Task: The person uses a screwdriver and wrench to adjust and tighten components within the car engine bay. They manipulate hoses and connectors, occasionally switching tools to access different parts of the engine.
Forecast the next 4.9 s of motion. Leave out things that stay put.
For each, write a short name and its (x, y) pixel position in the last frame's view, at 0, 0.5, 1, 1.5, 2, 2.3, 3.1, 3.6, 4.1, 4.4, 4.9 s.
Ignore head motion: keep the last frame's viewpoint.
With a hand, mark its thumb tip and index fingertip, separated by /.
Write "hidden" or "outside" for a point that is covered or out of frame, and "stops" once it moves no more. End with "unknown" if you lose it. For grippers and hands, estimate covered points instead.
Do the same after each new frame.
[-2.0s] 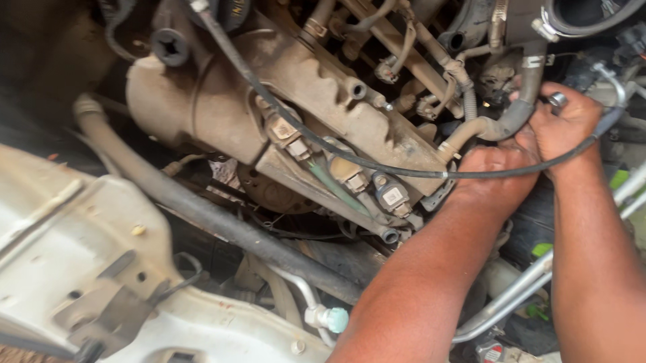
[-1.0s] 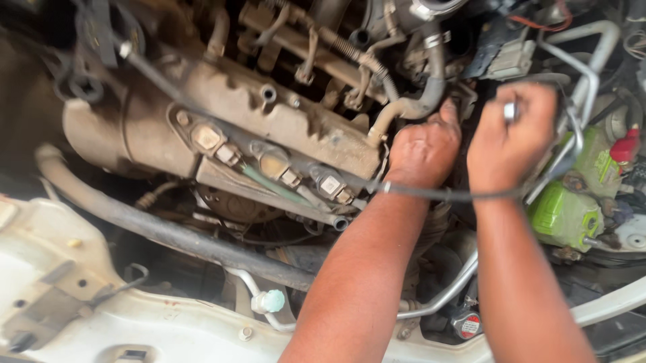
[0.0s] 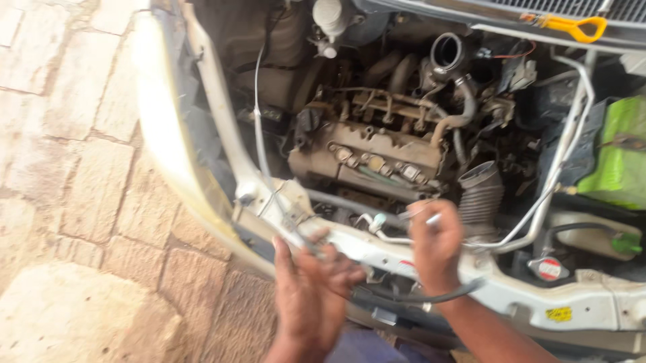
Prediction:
silver combination wrench: (424, 218) (368, 326) (393, 348) (428, 322) (499, 282) (495, 292) (468, 206) (452, 109) (463, 102) (456, 104) (462, 107)
long black throttle cable: (288, 234) (187, 147) (222, 153) (214, 117) stops
black intake elbow pipe with clamps: (444, 63) (444, 63) (444, 63) (444, 63) (444, 63) (451, 59) (407, 84) (412, 87) (420, 102) (405, 104) (412, 70)
curved rubber breather hose: (466, 114) (466, 114) (466, 114) (466, 114) (466, 114) (466, 114) (456, 115) (442, 117) (451, 115) stops
left hand: (282, 234)/(326, 224) (144, 241)/(161, 240) (219, 255)/(214, 250) (239, 253)/(214, 237) (446, 120)/(440, 77) (453, 78)/(448, 54) (414, 94)/(398, 51) (420, 104)/(406, 58) (432, 117)/(408, 83) (422, 105)/(398, 91) (423, 88)/(392, 66)
right hand: (411, 211)/(411, 212) (334, 345)/(334, 326) (389, 355)/(396, 343) (437, 339)/(435, 314) (500, 281)/(506, 269) (500, 296)/(503, 284) (475, 189)/(488, 174) (446, 108)/(454, 96) (451, 101)/(451, 97) (446, 105)/(450, 98) (452, 104)/(452, 111)

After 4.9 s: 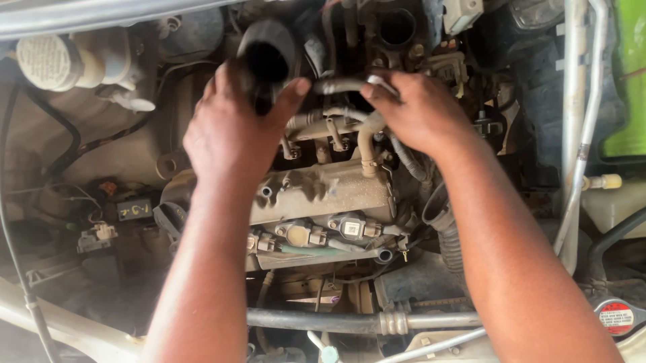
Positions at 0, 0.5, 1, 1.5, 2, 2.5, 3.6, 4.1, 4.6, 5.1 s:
silver combination wrench: (386, 87) (386, 92) (362, 92) (378, 87) (582, 49) outside outside (619, 227) (631, 243) (616, 230)
black intake elbow pipe with clamps: (271, 71) (278, 54) (265, 77) (273, 50) (281, 62) stops
left hand: (302, 95)/(240, 76) (314, 70)/(260, 6) (282, 104)/(245, 90) (296, 83)/(232, 70) (365, 194)/(350, 185) (387, 144)/(405, 105) (407, 76)/(410, 35) (405, 92)/(405, 36) (350, 34)/(344, 15) outside
right hand: (366, 94)/(375, 96) (360, 96)/(367, 80) (358, 98)/(364, 70) (361, 98)/(379, 82) outside/(570, 12) outside outside (630, 207)/(619, 202) (643, 226)/(642, 207) (617, 200)/(609, 207)

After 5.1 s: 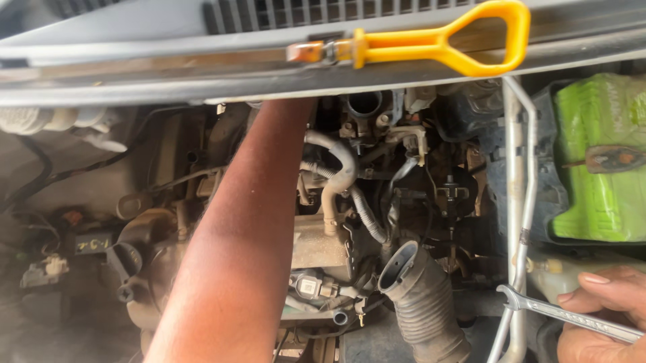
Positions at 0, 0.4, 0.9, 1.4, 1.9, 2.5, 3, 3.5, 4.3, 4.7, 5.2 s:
silver combination wrench: (580, 319) (587, 321) (566, 326) (584, 335) (571, 329) outside hidden hidden hidden hidden hidden
left hand: (312, 46)/(304, 33) (313, 50)/(303, 36) (318, 50)/(307, 34) (328, 52)/(313, 33) (335, 49)/(319, 26) (364, 154)/(324, 87) (396, 335)/(382, 308) (404, 358)/(398, 336) (404, 358)/(397, 342) (401, 350)/(393, 343) (426, 354)/outside
right hand: (580, 289)/(575, 293) (601, 281)/(595, 283) (596, 320)/(577, 288) (584, 332)/(566, 294) (543, 318)/(568, 282) outside unknown

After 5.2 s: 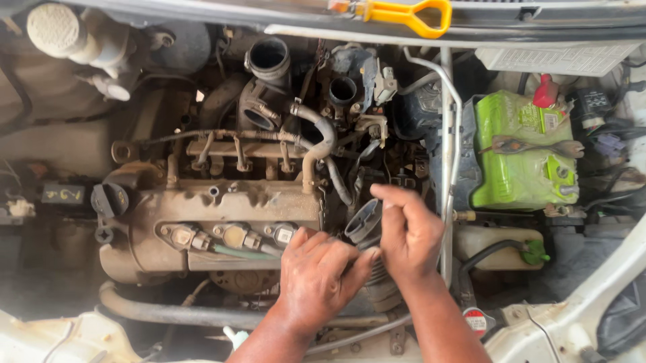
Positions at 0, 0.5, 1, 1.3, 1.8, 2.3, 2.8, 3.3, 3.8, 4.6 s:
left hand: (373, 252)/(351, 262) (458, 284)/(425, 299) (517, 305)/(466, 312) (503, 303)/(466, 307) (496, 301)/(464, 300) (520, 304)/(481, 304) (525, 326)/(476, 321) (420, 226)/(434, 242) (352, 199)/(372, 210) (365, 188)/(374, 186)
right hand: (393, 197)/(380, 186) (375, 203)/(367, 186) (353, 205)/(359, 185) (347, 206)/(354, 187) (350, 211)/(357, 191) (335, 222)/(343, 205) (334, 227)/(343, 213) (461, 176)/(460, 181) (395, 145)/(384, 147) (374, 139)/(368, 140)

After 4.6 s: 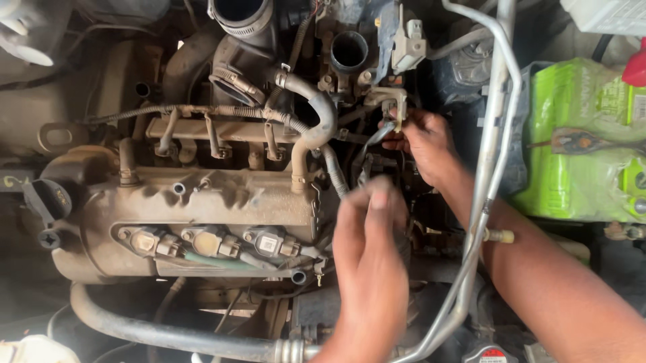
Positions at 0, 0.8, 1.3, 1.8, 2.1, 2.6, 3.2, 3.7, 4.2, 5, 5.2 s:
wiring harness branch with connectors: (382, 133) (389, 129) (383, 129) (382, 137) (382, 139) (379, 138) (387, 134) (394, 124) (398, 125) (396, 132) (401, 123)
left hand: (379, 197)/(392, 191) (392, 98)/(380, 116) (386, 109)/(388, 109) (389, 120)/(396, 115) (389, 121)/(395, 114) (382, 122)/(394, 121) (395, 113)/(390, 113) (403, 127)/(393, 106) (407, 132)/(398, 104) (409, 128)/(395, 106) (395, 121)/(381, 108)
right hand: (396, 111)/(388, 111) (392, 120)/(385, 120) (399, 113)/(390, 108) (400, 105)/(386, 105) (398, 110)/(386, 106) (394, 114)/(382, 114) (397, 122)/(390, 122) (411, 105)/(406, 107) (408, 105)/(404, 115) (406, 121)/(393, 119) (402, 120)/(392, 119)

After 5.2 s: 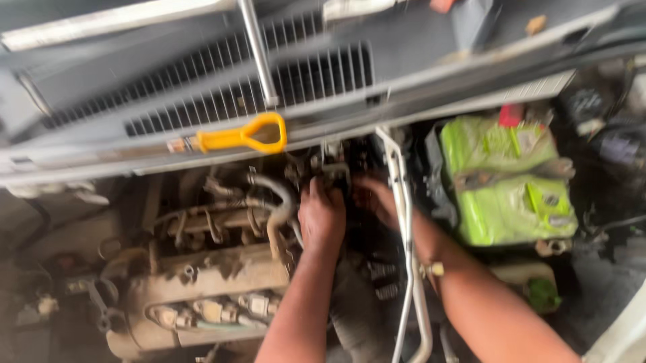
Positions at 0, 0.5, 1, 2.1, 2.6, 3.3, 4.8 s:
wiring harness branch with connectors: (336, 194) (305, 250) (266, 297) (243, 306) (226, 258) (221, 247) (221, 247)
red-handled pliers: (394, 4) (394, 4) (394, 4) (394, 4) (394, 4) (394, 4) outside
left hand: (336, 192)/(326, 184) (302, 259)/(299, 240) (267, 313)/(259, 301) (309, 317)/(265, 284) (313, 291)/(279, 265) (392, 297)/(374, 266) (377, 260)/(367, 243)
right hand: (360, 184)/(353, 185) (359, 202)/(358, 200) (360, 218)/(359, 215) (408, 216)/(395, 228) (542, 295)/(531, 296) (573, 7)/outside (614, 307)/(590, 257)

